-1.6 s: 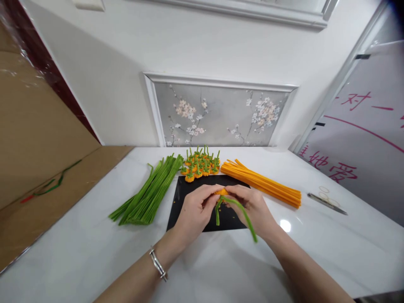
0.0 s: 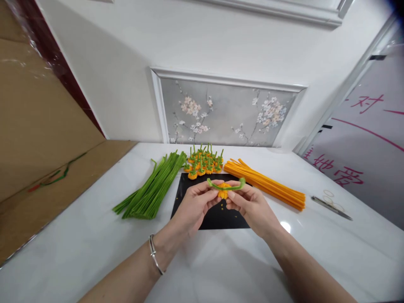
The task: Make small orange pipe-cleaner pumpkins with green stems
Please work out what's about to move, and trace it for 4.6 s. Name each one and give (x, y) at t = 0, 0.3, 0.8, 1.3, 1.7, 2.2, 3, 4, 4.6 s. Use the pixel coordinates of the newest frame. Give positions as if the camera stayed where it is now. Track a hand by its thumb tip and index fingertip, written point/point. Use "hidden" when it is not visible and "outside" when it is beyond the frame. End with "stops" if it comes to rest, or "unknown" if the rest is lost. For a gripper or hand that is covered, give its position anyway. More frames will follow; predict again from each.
orange pipe-cleaner pumpkin with long green stem: (223, 191) (225, 193) (225, 191) (223, 189) (227, 192) (226, 193) (227, 194) (217, 168) (218, 171)
left hand: (221, 191)/(224, 184) (225, 193)/(231, 186) (222, 188)/(225, 184) (219, 188)/(222, 185) (223, 186)/(221, 186) (228, 192)/(230, 190) (226, 191)/(229, 188) (215, 167)/(215, 163) (216, 166)/(216, 165)
right hand: (230, 192)/(225, 185) (226, 196)/(223, 188) (227, 199)/(226, 182) (230, 198)/(229, 180) (231, 193)/(230, 186) (231, 196)/(226, 191) (228, 188)/(226, 193) (223, 167)/(218, 166) (220, 164)/(217, 169)

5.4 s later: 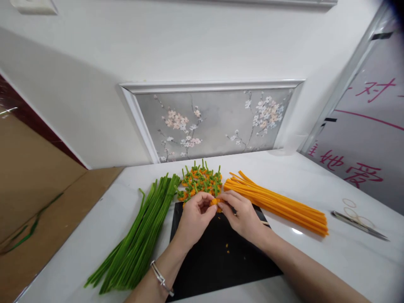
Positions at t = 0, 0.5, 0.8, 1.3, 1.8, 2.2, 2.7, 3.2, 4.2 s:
left hand: (218, 205)/(216, 202) (218, 204)/(216, 200) (218, 204)/(217, 200) (215, 201)/(212, 194) (216, 207)/(213, 197) (217, 205)/(211, 196) (215, 207)/(217, 200) (215, 199)/(210, 196) (214, 196)/(210, 196)
right hand: (222, 203)/(214, 201) (222, 203)/(217, 202) (222, 203)/(217, 202) (222, 194)/(219, 195) (217, 205)/(215, 201) (220, 202)/(215, 202) (220, 200)/(217, 202) (218, 200)/(211, 200) (221, 193)/(214, 194)

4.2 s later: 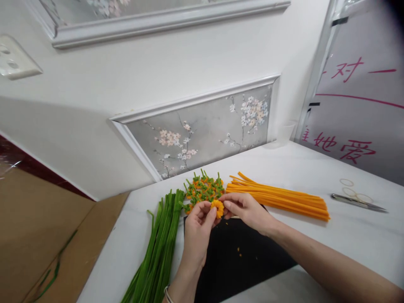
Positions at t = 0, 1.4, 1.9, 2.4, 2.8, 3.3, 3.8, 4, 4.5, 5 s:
left hand: (217, 208)/(214, 207) (221, 216)/(221, 202) (222, 214)/(218, 198) (223, 215)/(222, 202) (224, 216)/(220, 204) (221, 211)/(221, 207) (222, 212)/(222, 210) (223, 212)/(223, 210) (218, 209)/(219, 203) (218, 213)/(220, 203)
right hand: (222, 204)/(218, 205) (222, 207)/(219, 203) (224, 202)/(218, 196) (225, 206)/(220, 199) (225, 210)/(217, 198) (228, 210)/(214, 202) (228, 209)/(217, 199) (224, 212)/(220, 194) (223, 217)/(220, 213) (220, 209)/(220, 209)

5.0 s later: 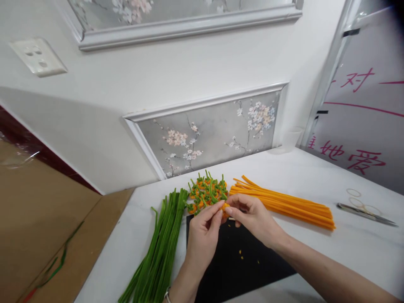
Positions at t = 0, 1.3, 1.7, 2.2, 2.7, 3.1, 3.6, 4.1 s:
left hand: (222, 211)/(225, 203) (223, 211)/(220, 197) (226, 215)/(223, 201) (225, 212)/(220, 200) (228, 216)/(223, 199) (224, 212)/(223, 201) (221, 210)/(220, 198) (216, 206)/(222, 196)
right hand: (225, 208)/(225, 208) (230, 207)/(227, 198) (228, 211)/(229, 205) (231, 212)/(227, 195) (228, 207)/(227, 199) (228, 211)/(220, 202) (226, 207)/(220, 207) (231, 213)/(220, 200)

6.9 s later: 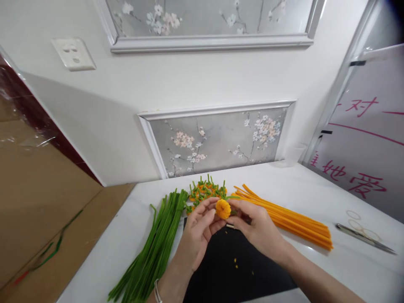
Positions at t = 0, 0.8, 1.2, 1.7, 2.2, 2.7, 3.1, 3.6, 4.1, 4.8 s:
orange pipe-cleaner pumpkin with long green stem: (223, 209) (216, 209) (219, 211) (221, 215) (224, 217) (223, 221) (224, 219) (224, 219) (227, 225) (227, 218)
left hand: (216, 209)/(218, 200) (219, 210)/(218, 201) (224, 213)/(221, 204) (229, 218)/(227, 211) (229, 219)/(227, 213) (229, 223)/(233, 216) (229, 223)/(233, 210) (229, 219)/(233, 209) (235, 224)/(239, 214) (228, 222)/(231, 208)
right hand: (229, 216)/(223, 204) (233, 215)/(229, 216) (230, 225)/(224, 226) (232, 236)/(222, 232) (230, 232)/(222, 233) (234, 221)/(231, 222) (231, 218)/(229, 226) (231, 223)/(226, 224) (231, 219)/(228, 228) (227, 218)/(233, 230)

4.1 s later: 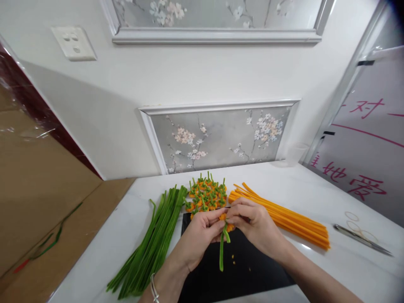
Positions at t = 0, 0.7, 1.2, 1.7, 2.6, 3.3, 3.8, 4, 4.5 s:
orange pipe-cleaner pumpkin with long green stem: (225, 221) (226, 215) (224, 219) (226, 220) (222, 211) (226, 212) (229, 217) stops
left hand: (233, 221)/(237, 211) (227, 219)/(230, 205) (229, 219)/(236, 210) (232, 219)/(234, 210) (222, 210)/(222, 206) (224, 209)/(225, 211) (227, 215)/(230, 217) stops
right hand: (229, 216)/(227, 224) (226, 214)/(232, 227) (232, 225)/(230, 232) (233, 215)/(230, 217) (230, 225)/(232, 236) (236, 216)/(231, 224) (234, 215)/(234, 221) (233, 220)/(234, 227) (228, 215)/(232, 224)

